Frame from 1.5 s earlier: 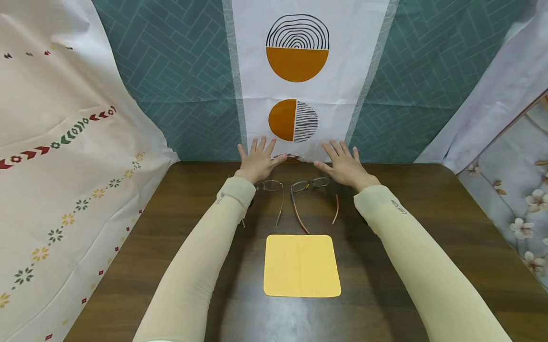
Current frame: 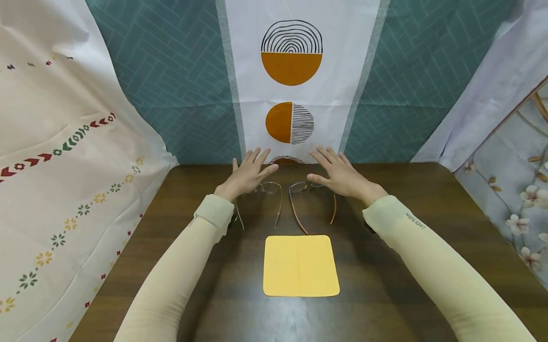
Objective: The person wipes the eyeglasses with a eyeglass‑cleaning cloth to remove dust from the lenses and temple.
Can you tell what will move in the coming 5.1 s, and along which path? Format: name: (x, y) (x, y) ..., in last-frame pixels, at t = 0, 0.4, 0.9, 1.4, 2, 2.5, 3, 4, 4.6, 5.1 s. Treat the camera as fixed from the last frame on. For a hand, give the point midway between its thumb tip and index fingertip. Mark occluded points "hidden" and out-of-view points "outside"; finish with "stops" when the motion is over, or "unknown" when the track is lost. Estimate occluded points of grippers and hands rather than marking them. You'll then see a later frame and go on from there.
left hand: (271, 158) (267, 163) (262, 164) (255, 167) (245, 171) (241, 176) (238, 182) (234, 193) (235, 187) (235, 189)
right hand: (308, 165) (301, 174) (294, 188) (290, 205) (291, 229) (294, 248) (293, 259) (294, 268) (292, 268) (289, 257)

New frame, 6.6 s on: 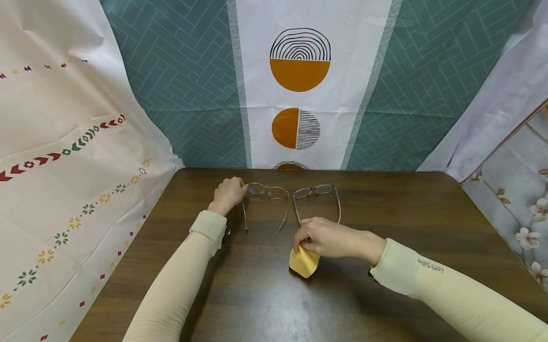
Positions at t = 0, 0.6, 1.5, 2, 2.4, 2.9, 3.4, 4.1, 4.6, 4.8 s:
thin gold wire-frame eyeglasses: (267, 191) (268, 190) (272, 187) (273, 187) (273, 186) (274, 180) (273, 182) (286, 186) stops
yellow cleaning cloth: (303, 260) (301, 249) (307, 232) (306, 220) (309, 209) (315, 201) (318, 199) (320, 193) stops
left hand: (241, 190) (243, 187) (252, 179) (261, 176) (266, 174) (267, 170) (269, 168) (276, 168) stops
right hand: (297, 249) (295, 246) (303, 224) (303, 213) (305, 202) (313, 193) (317, 189) (320, 184) stops

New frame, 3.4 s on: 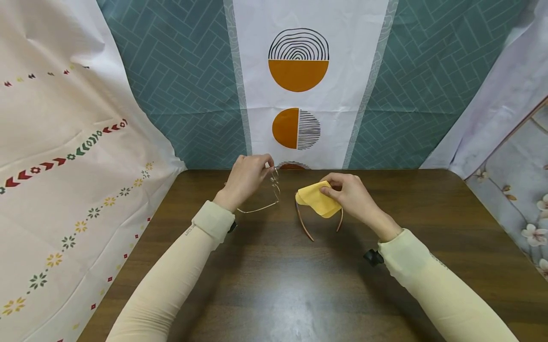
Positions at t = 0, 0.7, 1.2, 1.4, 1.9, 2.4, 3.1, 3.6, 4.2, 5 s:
thin gold wire-frame eyeglasses: (274, 182) (286, 187) (286, 187) (287, 189) (298, 194) (300, 200) (304, 200) (306, 199) (303, 200) (301, 202)
yellow cleaning cloth: (319, 199) (321, 193) (320, 191) (320, 190) (310, 179) (303, 177) (306, 176) (305, 173) (303, 177) (302, 182)
left hand: (269, 169) (277, 168) (277, 170) (278, 169) (288, 174) (288, 174) (293, 173) (294, 171) (293, 174) (289, 172)
right hand: (318, 189) (321, 183) (320, 182) (321, 180) (314, 177) (298, 190) (301, 187) (300, 185) (298, 189) (301, 197)

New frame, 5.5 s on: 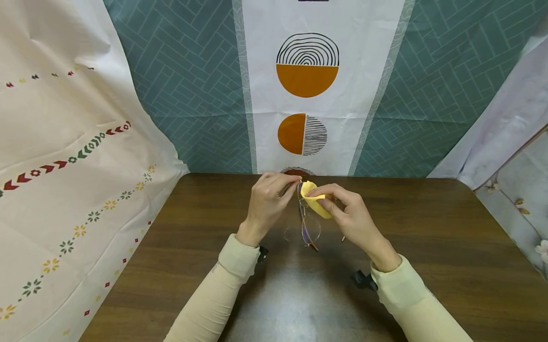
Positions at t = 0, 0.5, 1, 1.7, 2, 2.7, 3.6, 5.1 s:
thin gold wire-frame eyeglasses: (305, 213) (316, 216) (312, 213) stops
yellow cleaning cloth: (315, 199) (321, 198) (314, 191) (312, 188) (310, 190) (310, 193) (334, 187) (313, 196)
right hand: (312, 200) (318, 191) (310, 193) (309, 194) (308, 196) (308, 201) (336, 180) (309, 206)

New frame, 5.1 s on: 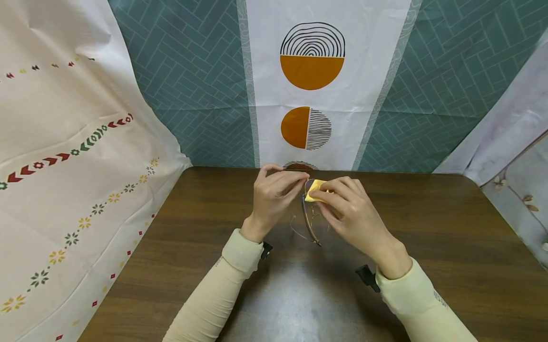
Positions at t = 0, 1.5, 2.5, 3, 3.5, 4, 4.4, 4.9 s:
thin gold wire-frame eyeglasses: (312, 210) (308, 215) (311, 212) (312, 216) (305, 211) (305, 207) (309, 206) (306, 200)
yellow cleaning cloth: (316, 191) (322, 188) (339, 185) (323, 187) (323, 194) (320, 208) (334, 197) (329, 199)
left hand: (304, 177) (307, 179) (304, 177) (308, 181) (302, 176) (299, 173) (300, 173) (293, 169)
right hand: (312, 200) (318, 192) (336, 183) (322, 190) (321, 197) (318, 206) (329, 194) (323, 199)

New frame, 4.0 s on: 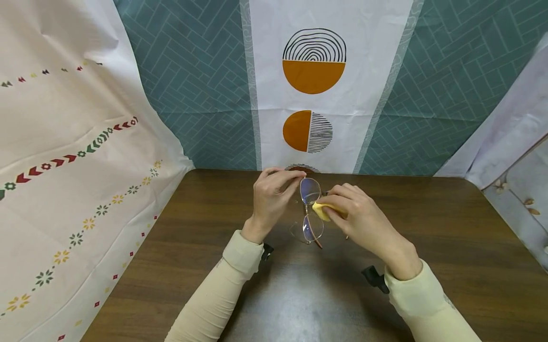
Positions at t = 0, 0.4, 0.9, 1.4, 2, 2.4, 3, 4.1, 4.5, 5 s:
thin gold wire-frame eyeglasses: (307, 209) (311, 208) (308, 202) (304, 203) (298, 194) (293, 191) (299, 198) (294, 196) (290, 193) (295, 195)
yellow cleaning cloth: (322, 210) (335, 198) (330, 201) (309, 211) (308, 216) (309, 220) (313, 201) (306, 213) (305, 217) (317, 205)
left hand: (301, 175) (302, 175) (295, 171) (293, 171) (282, 164) (275, 161) (285, 166) (281, 165) (276, 162) (281, 164)
right hand: (320, 207) (331, 195) (325, 201) (305, 217) (305, 222) (308, 223) (311, 203) (303, 220) (302, 224) (315, 205)

